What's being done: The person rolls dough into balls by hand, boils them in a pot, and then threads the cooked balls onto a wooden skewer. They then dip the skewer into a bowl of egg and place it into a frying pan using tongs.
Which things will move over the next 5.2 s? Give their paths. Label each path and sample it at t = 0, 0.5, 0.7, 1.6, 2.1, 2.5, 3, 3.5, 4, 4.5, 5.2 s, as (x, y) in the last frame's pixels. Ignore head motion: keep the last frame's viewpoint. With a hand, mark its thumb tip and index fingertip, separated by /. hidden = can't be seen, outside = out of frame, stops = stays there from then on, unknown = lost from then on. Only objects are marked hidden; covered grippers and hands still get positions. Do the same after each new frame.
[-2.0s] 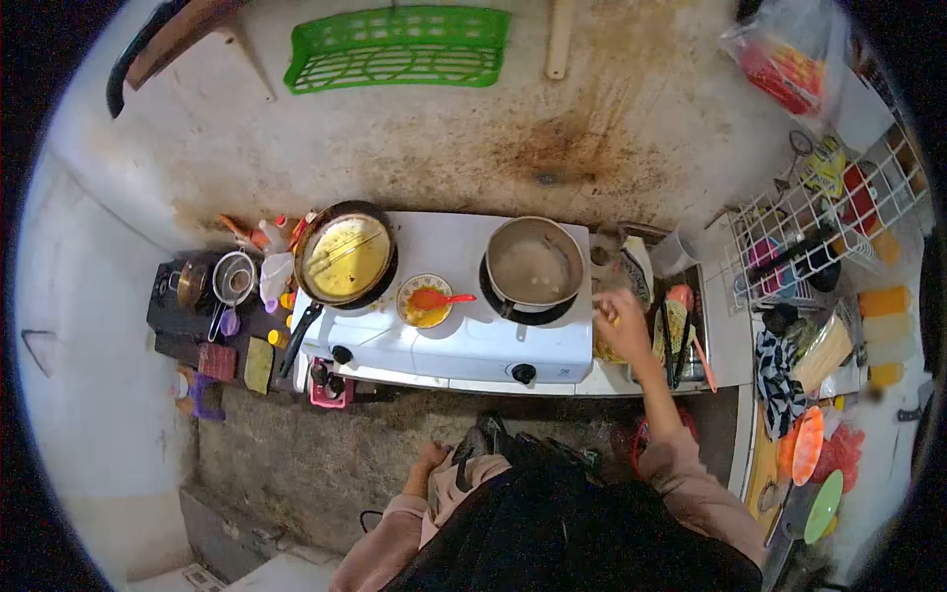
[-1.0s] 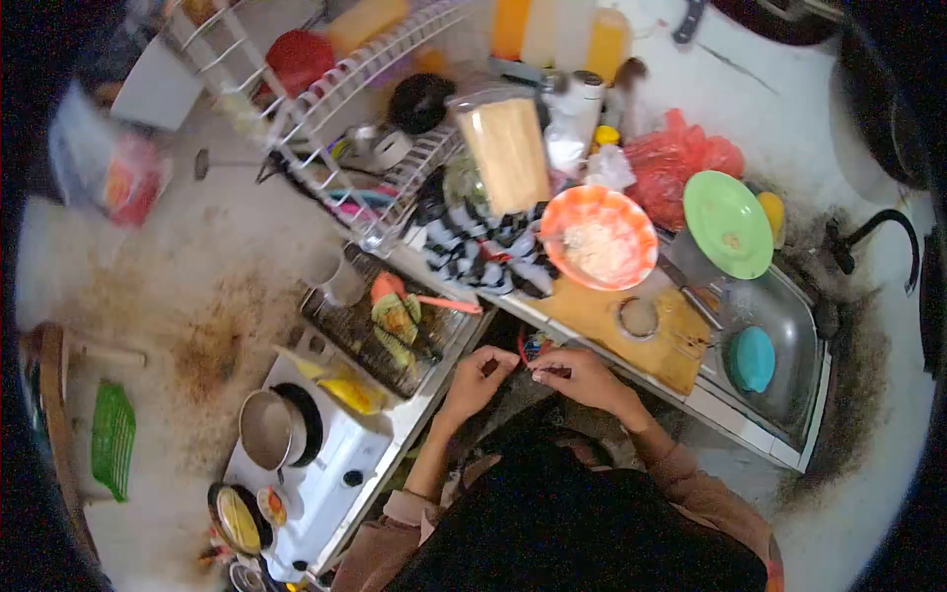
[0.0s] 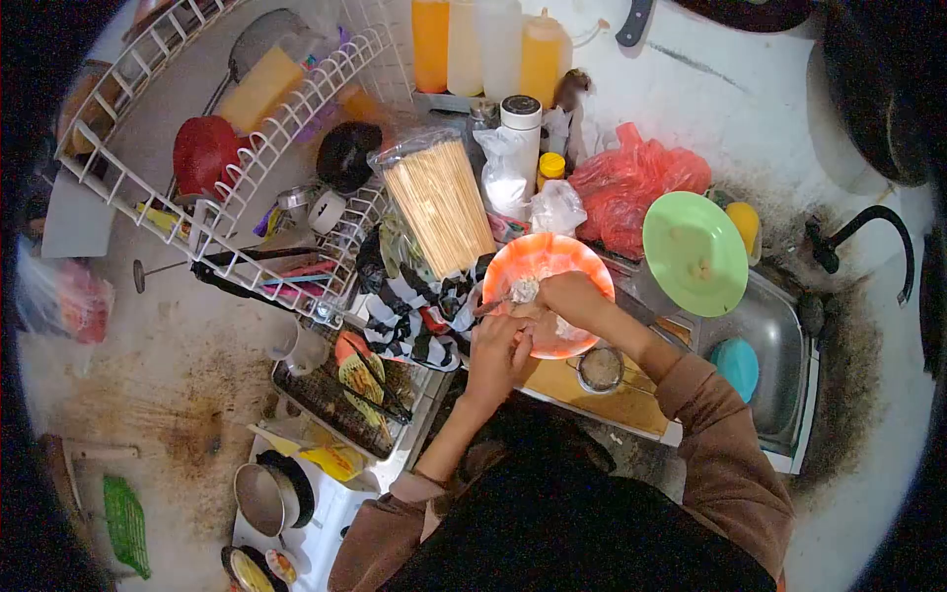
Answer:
metal spoon: (500, 300) (501, 298) (501, 289) (490, 275) (490, 275) (485, 278) (502, 280) (512, 282) (497, 286) stops
left hand: (529, 334)/(526, 325) (492, 316)/(477, 302) (480, 296)/(482, 289) (438, 270)/(449, 266) (439, 279)/(447, 276) (438, 281)/(446, 277) (472, 272)/(458, 253) (492, 247)/(519, 226) (527, 278)/(549, 222) (559, 296)/(555, 226) (583, 324)/(554, 238)
right hand: (551, 304)/(554, 303) (550, 286)/(545, 279) (549, 279)/(544, 275) (527, 282)/(524, 270) (533, 281)/(528, 275) (569, 279)/(561, 266) (564, 274)/(565, 243) (603, 273)/(587, 242) (571, 281)/(580, 216) (607, 301)/(587, 228) (586, 318)/(579, 245)

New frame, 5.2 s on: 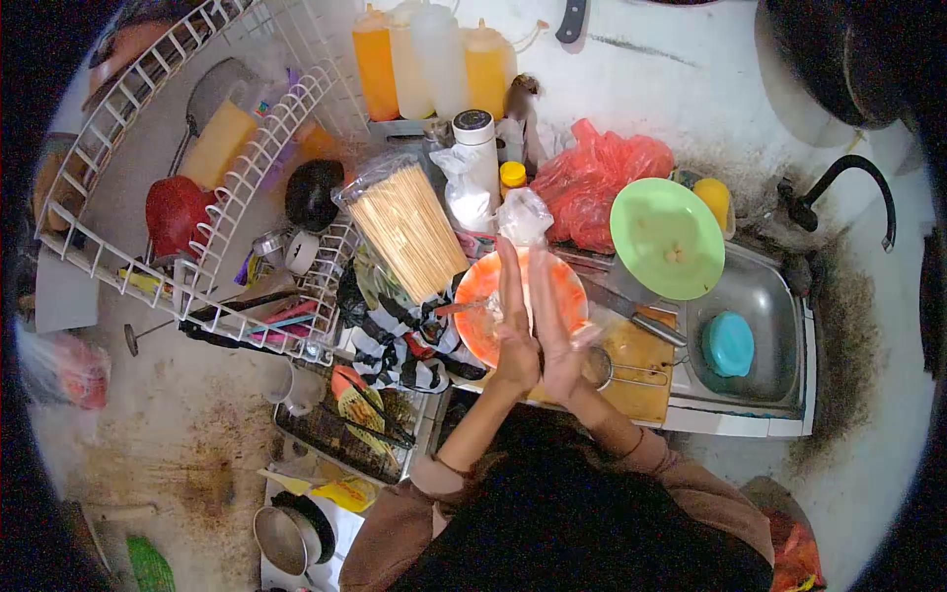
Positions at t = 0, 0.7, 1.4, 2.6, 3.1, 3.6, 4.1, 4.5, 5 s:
small white dough ball: hidden hidden (531, 372) (312, 571) (287, 572) (281, 573) hidden hidden hidden
left hand: (550, 334)/(512, 252) (517, 375)/(511, 254) (474, 365)/(499, 290) outside outside outside outside outside (435, 550)/(433, 547)
right hand: (554, 326)/(540, 254) (568, 326)/(537, 277) (542, 366)/(536, 349) (321, 579)/(317, 572) (287, 574)/(287, 567) (280, 573)/(277, 570) (303, 586)/(299, 579) (455, 520)/(455, 517) (471, 536)/(466, 523)

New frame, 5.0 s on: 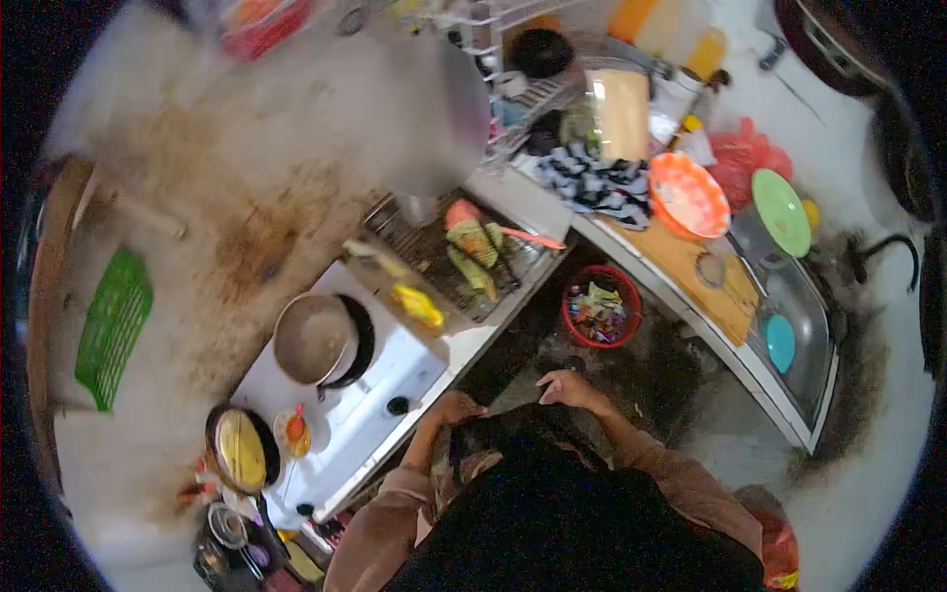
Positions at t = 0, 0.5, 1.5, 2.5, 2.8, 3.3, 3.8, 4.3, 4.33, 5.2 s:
small white dough ball: hidden hidden (696, 184) hidden hidden hidden hidden (738, 169) (735, 172) (724, 195)
left hand: (482, 412)/(474, 412) (662, 228)/(656, 227) (671, 201)/(664, 201) (733, 142)/(728, 133) (752, 171)/(738, 145) (758, 175)/(742, 142) (758, 194)/(746, 158) (735, 153)/(732, 138) (723, 147)/(725, 139) (690, 140)/(721, 156)
right hand: (542, 398)/(539, 385) (706, 234)/(702, 225) (703, 193)/(694, 188) (768, 163)/(751, 139) (766, 162)/(755, 144) (756, 172)/(747, 151) (782, 176)/(759, 147) (769, 189)/(743, 161) (769, 191)/(746, 162) (724, 202)/(729, 191)

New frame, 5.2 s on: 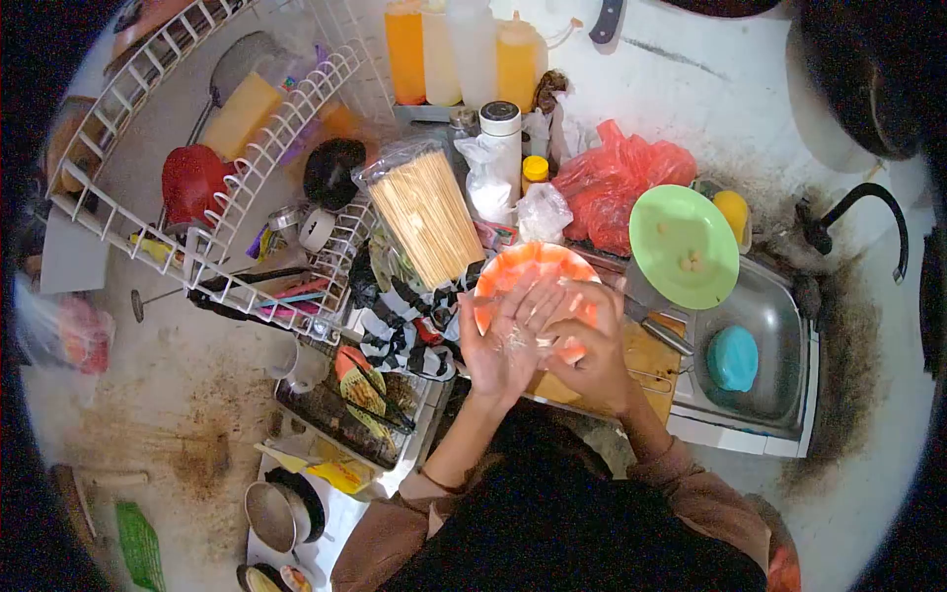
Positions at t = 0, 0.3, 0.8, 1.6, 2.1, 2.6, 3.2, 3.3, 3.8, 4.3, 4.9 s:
small white dough ball: (543, 342) (551, 351) (339, 503) (255, 521) (257, 517) (267, 509) hidden hidden hidden hidden hidden
left hand: (460, 294)/(535, 269) (419, 341)/(464, 320) (392, 525)/(405, 512) (455, 587)/(460, 588) outside/(459, 591) outside outside outside outside (364, 527)/(387, 536) (398, 397)/(485, 366)
right hand: (546, 352)/(552, 330) (545, 363)/(540, 344) (352, 502)/(346, 492) (254, 521)/(249, 514) (252, 516)/(252, 510) (262, 506)/(263, 500) (265, 510)/(262, 506) (263, 509)/(261, 505) (279, 536)/(270, 530) (402, 531)/(394, 518) (497, 468)/(504, 395)

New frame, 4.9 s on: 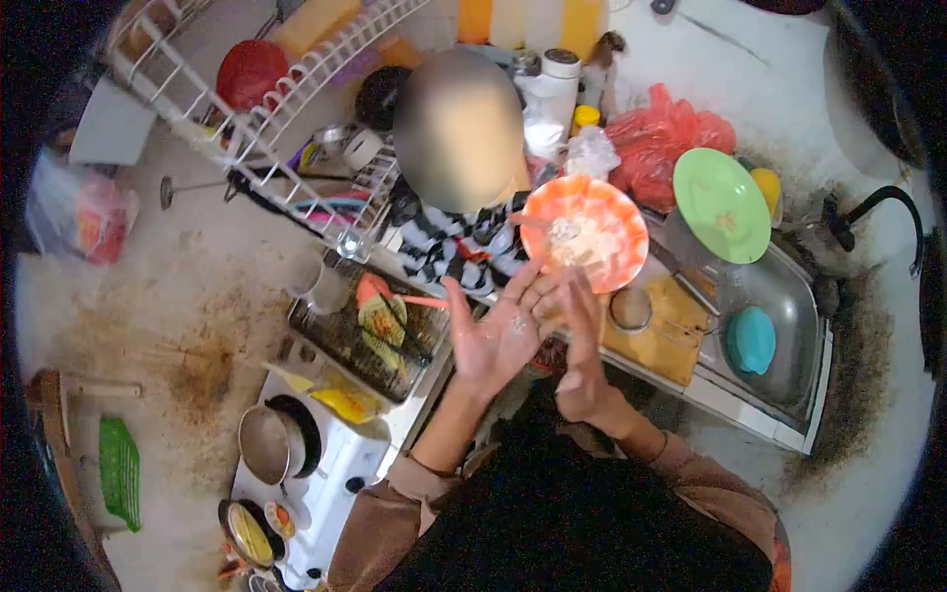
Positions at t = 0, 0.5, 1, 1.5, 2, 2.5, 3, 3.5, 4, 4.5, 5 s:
left hand: (446, 281)/(541, 259) (635, 185)/(596, 149) (642, 209)/(618, 171) (661, 204)/(635, 156) (650, 224)/(618, 182) (626, 210)/(603, 175) (641, 209)/(614, 169) (645, 227)/(631, 186) (637, 216)/(618, 175) (628, 207)/(606, 169) (621, 228)/(593, 189)
right hand: (550, 359)/(563, 281) (669, 173)/(611, 146) (651, 167)/(602, 154) (649, 159)/(599, 145) (661, 161)/(604, 149) (669, 166)/(606, 149) (671, 167)/(606, 152) (674, 172)/(616, 151) (677, 176)/(610, 159) (674, 172)/(605, 150) (668, 168)/(593, 153)

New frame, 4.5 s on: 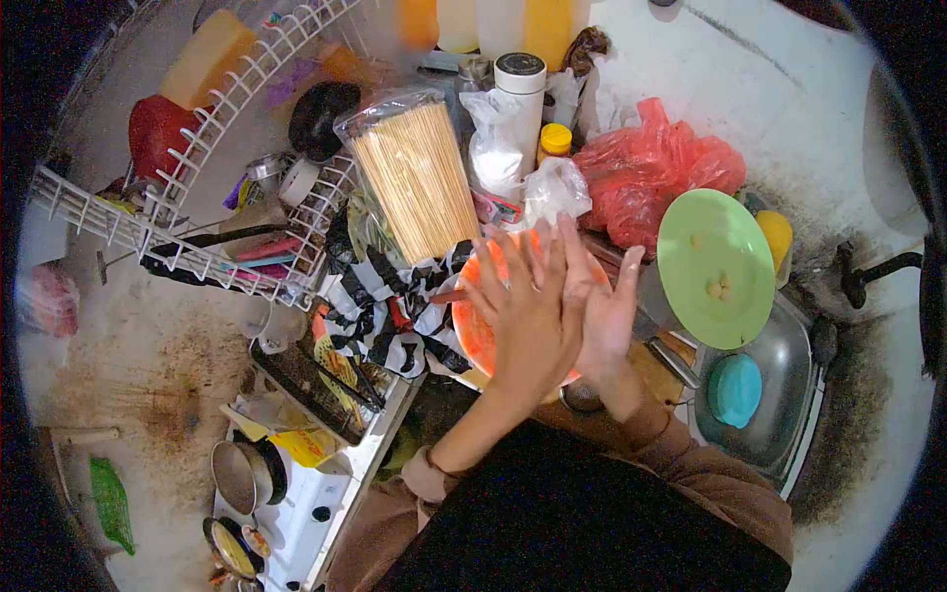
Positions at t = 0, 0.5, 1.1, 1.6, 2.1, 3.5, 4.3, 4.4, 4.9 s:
metal spoon: (456, 296) (456, 296) (456, 296) (520, 283) (521, 291) (498, 288) hidden hidden hidden
left hand: (584, 296)/(559, 242) (572, 324)/(538, 269) (599, 336)/(577, 275) (532, 291)/(520, 271) (544, 308)/(545, 293) (490, 289)/(484, 284) (403, 295)/(514, 257) (403, 297)/(510, 246) (459, 292)/(537, 235)
right hand: (656, 249)/(562, 209) (646, 248)/(544, 214) (649, 246)/(560, 218) (678, 281)/(591, 238) (639, 319)/(584, 244) (533, 304)/(529, 292) (481, 407)/(483, 345) (488, 417)/(494, 353) (539, 380)/(547, 319)

